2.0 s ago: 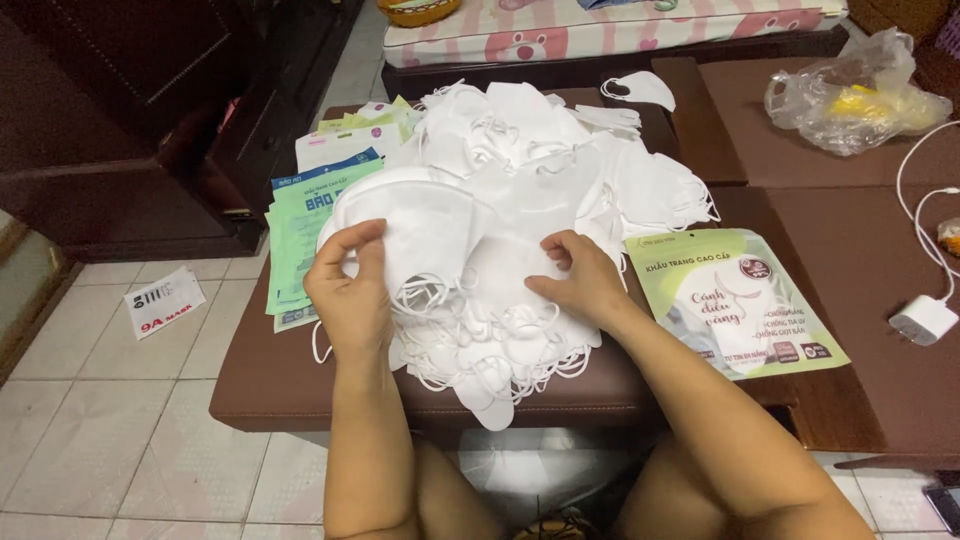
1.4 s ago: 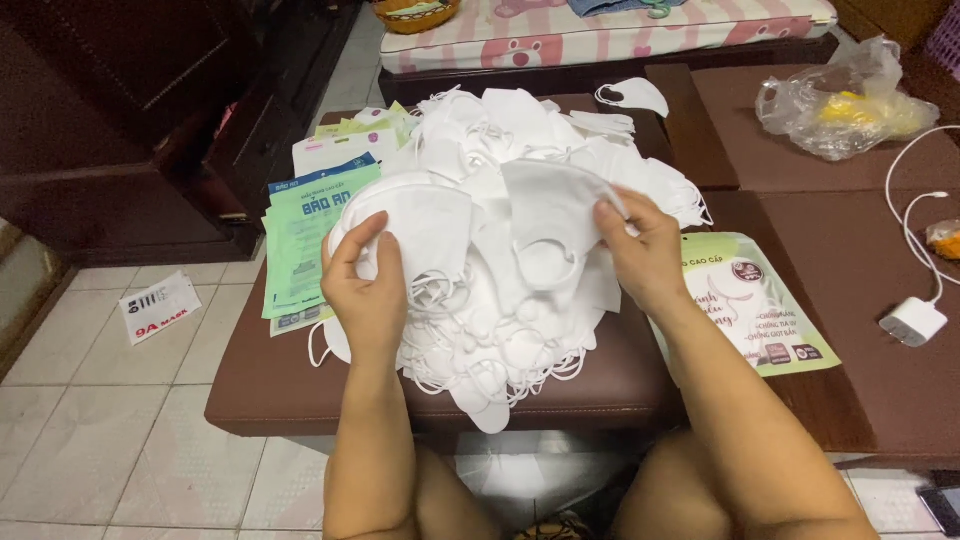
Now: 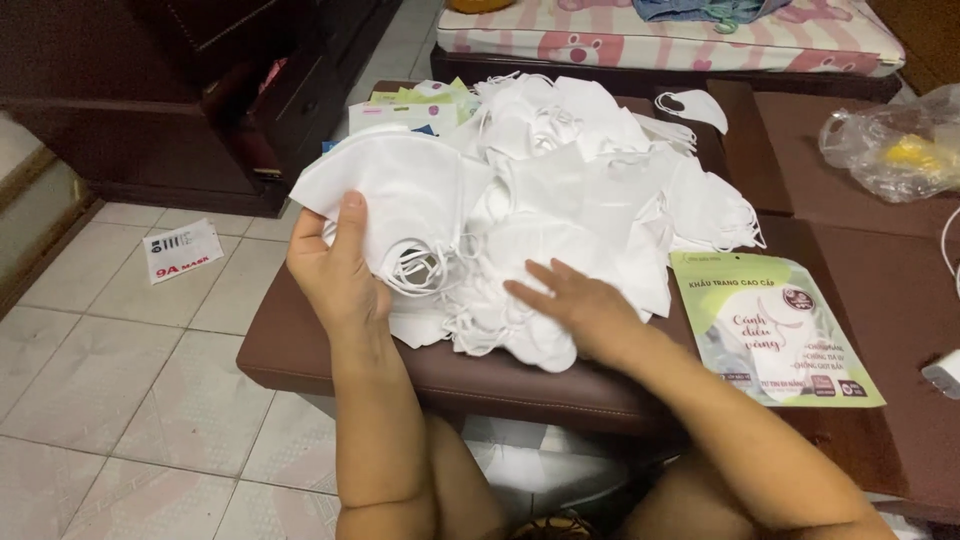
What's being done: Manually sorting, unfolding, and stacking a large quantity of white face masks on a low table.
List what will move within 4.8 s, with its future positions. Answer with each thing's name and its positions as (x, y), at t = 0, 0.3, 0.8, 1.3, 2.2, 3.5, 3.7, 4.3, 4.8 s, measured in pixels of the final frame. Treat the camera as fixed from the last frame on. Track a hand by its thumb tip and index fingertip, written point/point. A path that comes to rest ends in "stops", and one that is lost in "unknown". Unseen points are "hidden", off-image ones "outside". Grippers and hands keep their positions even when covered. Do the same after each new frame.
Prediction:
stack of white face masks: (393, 202) (375, 197) (354, 198) (357, 190) (398, 201) (343, 221) (351, 225) (344, 229) (336, 233)
bunch of white face masks: (547, 262) (560, 211) (641, 87) (540, 141) (559, 145) stops
few white face masks: hidden (572, 327) (572, 327) (572, 327) (572, 327) (572, 327) (568, 317) (596, 288) hidden
left hand: (349, 190)/(332, 182) (323, 191)/(306, 186) (303, 200)/(282, 192) (311, 199)/(300, 185) (356, 204)/(339, 186) (297, 231)/(272, 222) (306, 229)/(281, 222) (298, 233)/(275, 223) (301, 241)/(248, 210)
right hand: (563, 314)/(512, 284) (589, 247)/(579, 206) (724, 11)/(715, 6) (576, 176)/(535, 133) (776, 211)/(783, 178) (674, 270)/(681, 262) (586, 388)/(554, 334) (640, 288)/(608, 263) (522, 239)/(523, 177)

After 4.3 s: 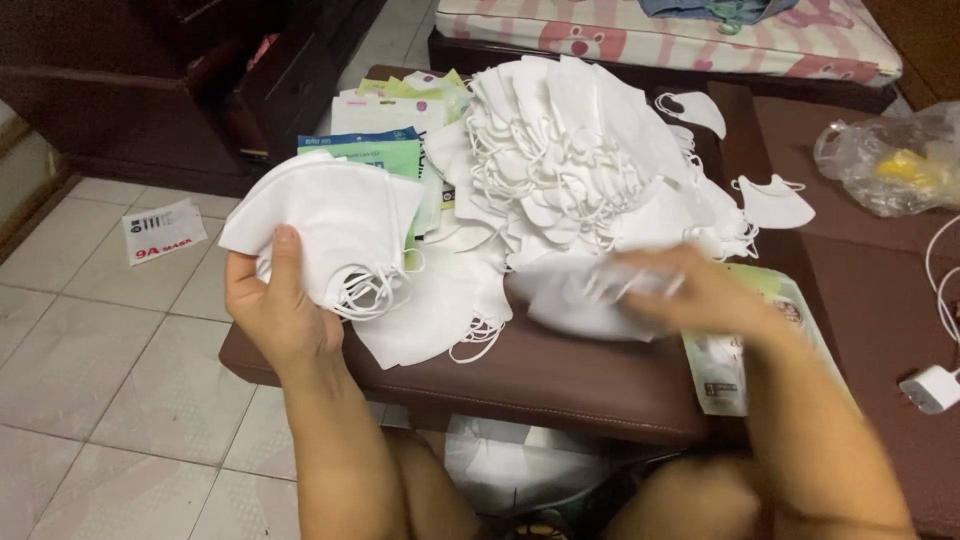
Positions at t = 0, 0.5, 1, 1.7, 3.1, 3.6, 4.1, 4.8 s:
stack of white face masks: (330, 225) (322, 229) (292, 228) (442, 265) (541, 320) (538, 301) (556, 323) (521, 304)
few white face masks: (438, 312) (438, 312) (421, 295) (579, 31) hidden hidden hidden hidden
white face mask: hidden hidden hidden hidden (530, 79) (661, 255) (564, 319) hidden
white face mask: hidden hidden hidden hidden hidden (606, 109) (606, 109) (663, 265)
left hand: (280, 228)/(256, 215) (284, 236)/(227, 201) (260, 247)/(251, 233) (401, 261)/(408, 248) (515, 303)/(527, 305) (502, 268)/(519, 270) (535, 294)/(527, 300) (515, 288)/(513, 292)
right hand: (632, 300)/(601, 273) (516, 244)/(520, 180) (467, 306)/(425, 281) (642, 108)/(622, 46) (554, 88)/(545, 95) (666, 145)/(662, 148) (596, 185)/(605, 157) (701, 208)/(674, 195)

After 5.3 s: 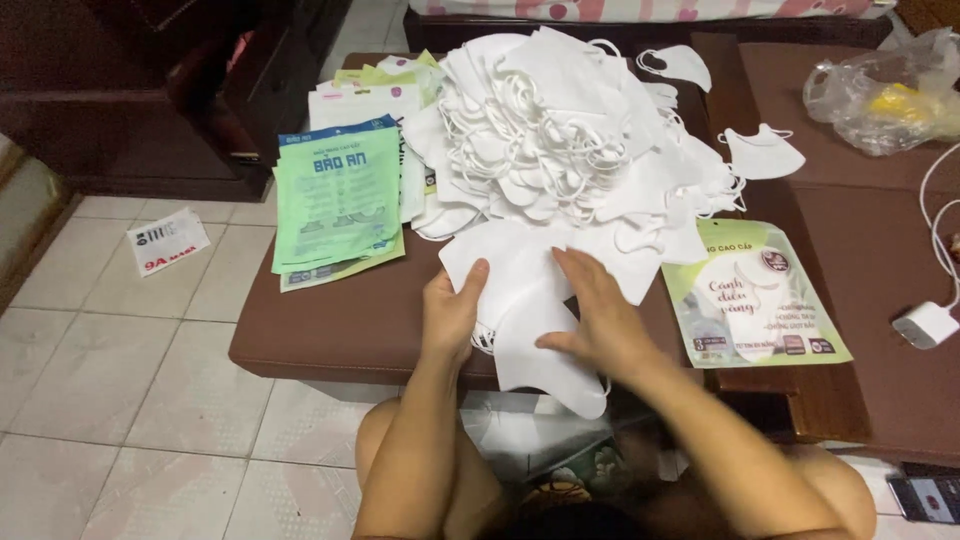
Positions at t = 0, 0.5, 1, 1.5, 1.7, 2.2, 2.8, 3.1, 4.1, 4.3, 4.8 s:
stack of white face masks: (502, 278) (497, 279) (513, 282) (513, 285) (518, 291) (511, 283) (485, 277) (488, 279) (508, 282) (509, 284) (500, 285)
white face mask: (547, 348) (587, 322) (512, 272) (513, 285) (519, 291) (511, 283) (485, 277) (488, 279) hidden hidden hidden
white face mask: hidden hidden (635, 259) (635, 259) (621, 259) (612, 265) (602, 284) (633, 294) (508, 276) (509, 276) hidden
white face mask: hidden hidden hidden hidden hidden hidden hidden hidden (553, 70) (551, 72) (568, 282)
left hand: (483, 256)/(486, 268) (491, 266)/(490, 270) (477, 272)/(484, 274) (482, 260)/(482, 268) (488, 261)/(490, 267) (483, 260)/(484, 265) (453, 257)/(456, 262) (458, 259)/(460, 265) (476, 267)/(476, 258) (477, 267)/(477, 258) (494, 264)/(486, 266)
right hand: (541, 342)/(553, 248) (606, 307)/(629, 269) (491, 297)/(481, 278) (598, 295)/(604, 267) (605, 299)/(618, 266) (618, 298)/(611, 285) (598, 326)/(592, 309) (640, 293)/(652, 250) (590, 128)/(567, 65) (591, 87)/(578, 70) (562, 245)/(551, 224)

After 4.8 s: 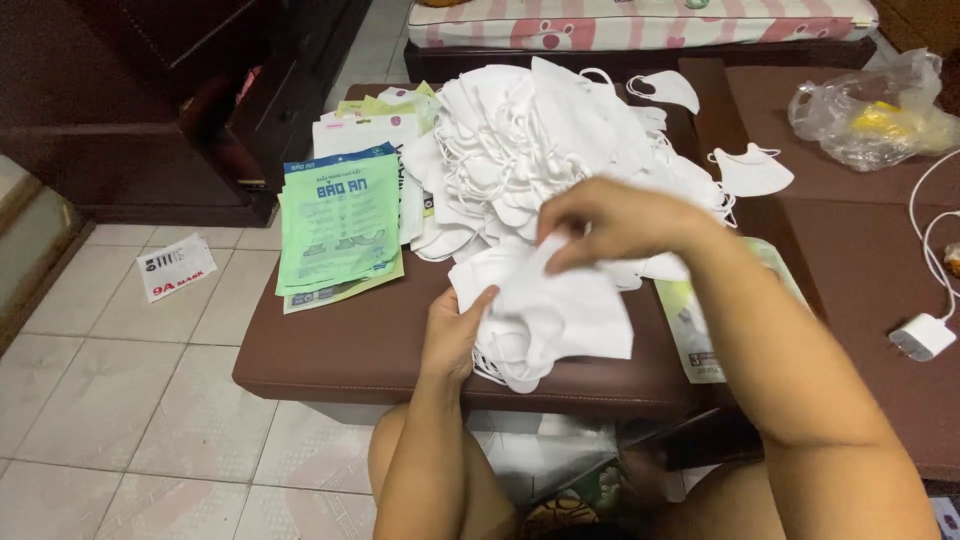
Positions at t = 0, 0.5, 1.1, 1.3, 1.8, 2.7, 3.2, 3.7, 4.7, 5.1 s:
stack of white face masks: (502, 307) (529, 323) (524, 315) (523, 314) (515, 308) (515, 308) (507, 309) (516, 304) stops
white face mask: (567, 305) (544, 318) (536, 311) (536, 310) (527, 303) (528, 301) hidden hidden hidden hidden
white face mask: hidden hidden hidden (579, 136) (574, 172) (589, 178) (550, 287) (530, 292) hidden hidden
white face mask: hidden hidden hidden hidden hidden hidden (585, 167) (585, 167) (624, 205) (524, 294)
right hand: (561, 269)/(550, 249) (526, 268)/(534, 254) (595, 169)/(579, 130) (603, 153)/(593, 139) (584, 191)/(593, 135) (641, 152)/(643, 148) (583, 256)/(581, 245) (565, 268)/(564, 260) (644, 191)/(648, 181) (552, 278)/(553, 271)

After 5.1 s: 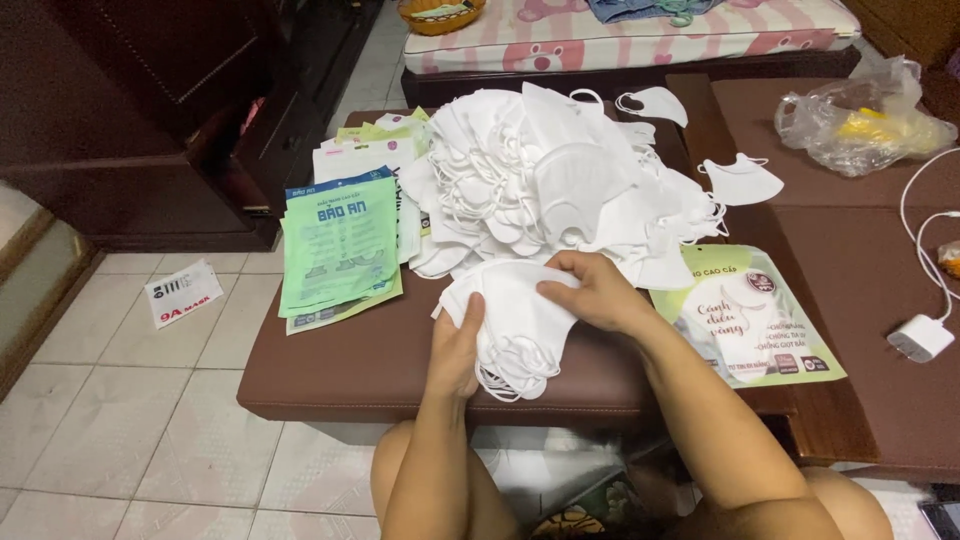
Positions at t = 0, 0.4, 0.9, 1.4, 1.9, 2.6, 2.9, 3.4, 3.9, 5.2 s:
stack of white face masks: (510, 320) (502, 316) (507, 315) (507, 327) (512, 320) (510, 324) (514, 321) (503, 315) (503, 312) (478, 323)
white face mask: (573, 187) (573, 188) (559, 187) (533, 295) (514, 309) hidden hidden hidden hidden hidden
white face mask: hidden hidden hidden (585, 179) (593, 189) (513, 309) (513, 307) hidden hidden hidden
white face mask: hidden hidden hidden hidden hidden (569, 134) (569, 134) (551, 127) (556, 159) hidden
left hand: (487, 301)/(478, 287) (490, 302)/(442, 276) (484, 313)/(492, 302) (462, 302)/(490, 298) (487, 300)/(486, 307) (495, 301)/(493, 307) (496, 303)/(489, 302) (483, 302)/(467, 283) (467, 305)/(475, 286) (427, 312)/(444, 295)
right hand: (544, 290)/(545, 284) (572, 217)/(581, 186) (563, 198)/(581, 168) (547, 281)/(546, 261) (598, 200)/(606, 157) (531, 302)/(527, 281) (577, 225)/(573, 212) (563, 164)/(553, 122) (610, 131)/(608, 130) (563, 311)/(573, 294)

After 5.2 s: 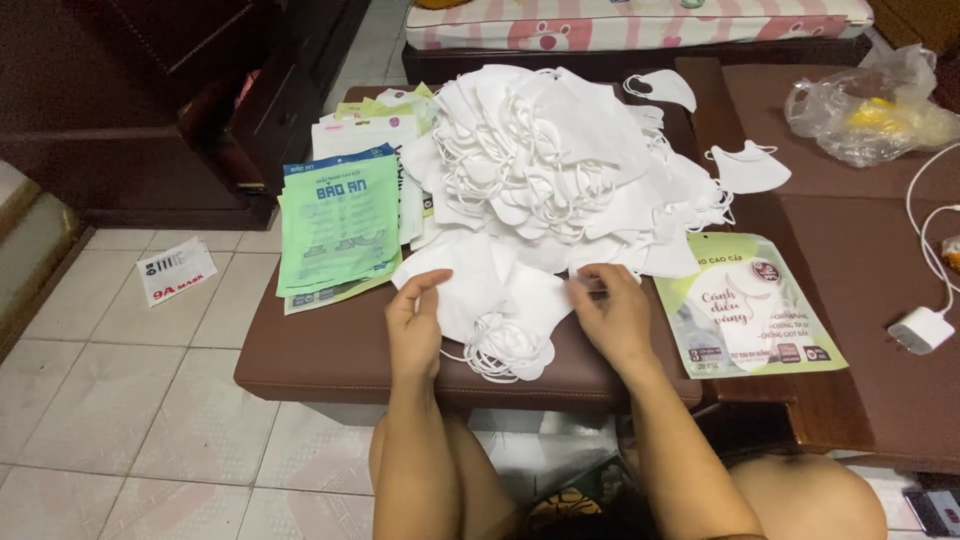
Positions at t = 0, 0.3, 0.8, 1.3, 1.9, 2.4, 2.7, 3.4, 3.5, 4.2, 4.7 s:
stack of white face masks: (483, 303) (485, 305) (503, 303) (511, 306) (545, 275) (524, 285) (529, 305) (552, 306) (549, 306) (507, 288) (509, 281)
left hand: (432, 290)/(450, 274) (439, 292)/(448, 283) (441, 294)/(450, 287) (477, 292)/(490, 287) (514, 246)/(502, 210) (472, 250)/(472, 239) (471, 264)/(472, 253) (538, 273)/(535, 274) (541, 278)/(534, 278) (452, 263)/(454, 266) (464, 258)/(459, 258)
right hand: (569, 292)/(579, 276) (564, 303)/(569, 291) (600, 288)/(602, 285) (621, 279)/(623, 276) (593, 299)/(593, 285) (598, 289)/(618, 264) (592, 301)/(604, 281) (595, 280)/(593, 279) (588, 276)/(588, 273) (573, 297)/(588, 282) (574, 293)/(583, 272)

